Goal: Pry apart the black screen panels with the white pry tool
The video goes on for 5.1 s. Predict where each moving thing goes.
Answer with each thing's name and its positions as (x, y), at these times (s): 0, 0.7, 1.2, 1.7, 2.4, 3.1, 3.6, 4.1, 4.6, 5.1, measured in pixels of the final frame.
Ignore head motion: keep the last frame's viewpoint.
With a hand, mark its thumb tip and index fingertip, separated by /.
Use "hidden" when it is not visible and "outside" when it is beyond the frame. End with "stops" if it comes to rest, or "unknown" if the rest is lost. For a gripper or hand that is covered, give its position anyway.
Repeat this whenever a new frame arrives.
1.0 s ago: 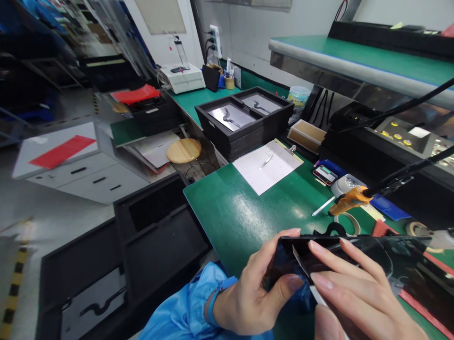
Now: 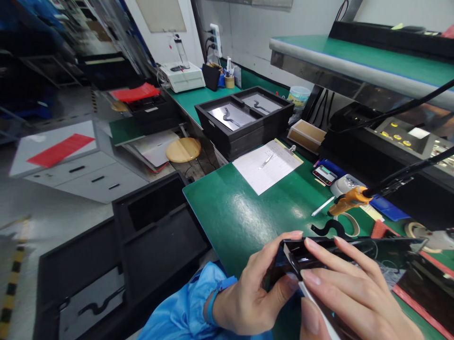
black screen panel: (342, 269) (333, 274) (245, 234) (211, 215) (252, 240) (260, 249) (263, 247) (259, 246) (259, 251) (257, 257)
white bladed pry tool: (316, 306) (344, 306) (292, 320) (257, 329) stops
left hand: (296, 282)/(292, 235) (285, 268)/(293, 235) (204, 222)/(201, 208) (193, 205)/(200, 185) (214, 220)/(222, 204) (243, 256)/(249, 230) (239, 266)/(251, 235) (234, 277)/(255, 249) (228, 276)/(253, 253) (225, 280)/(252, 254)
right hand: (311, 299)/(291, 281) (340, 297)/(324, 284) unknown

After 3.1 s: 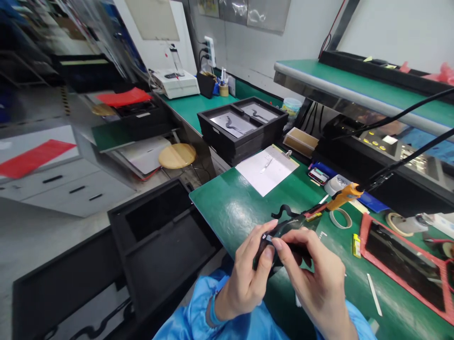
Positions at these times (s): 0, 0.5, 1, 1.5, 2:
left hand: (268, 246)/(276, 221) (270, 252)/(280, 224) (271, 259)/(285, 235) (267, 259)/(283, 239) (265, 261)/(282, 240)
right hand: (276, 238)/(277, 245) (276, 240)/(276, 246) (272, 241)/(282, 259) (271, 244)/(283, 262) (273, 251)/(286, 268)

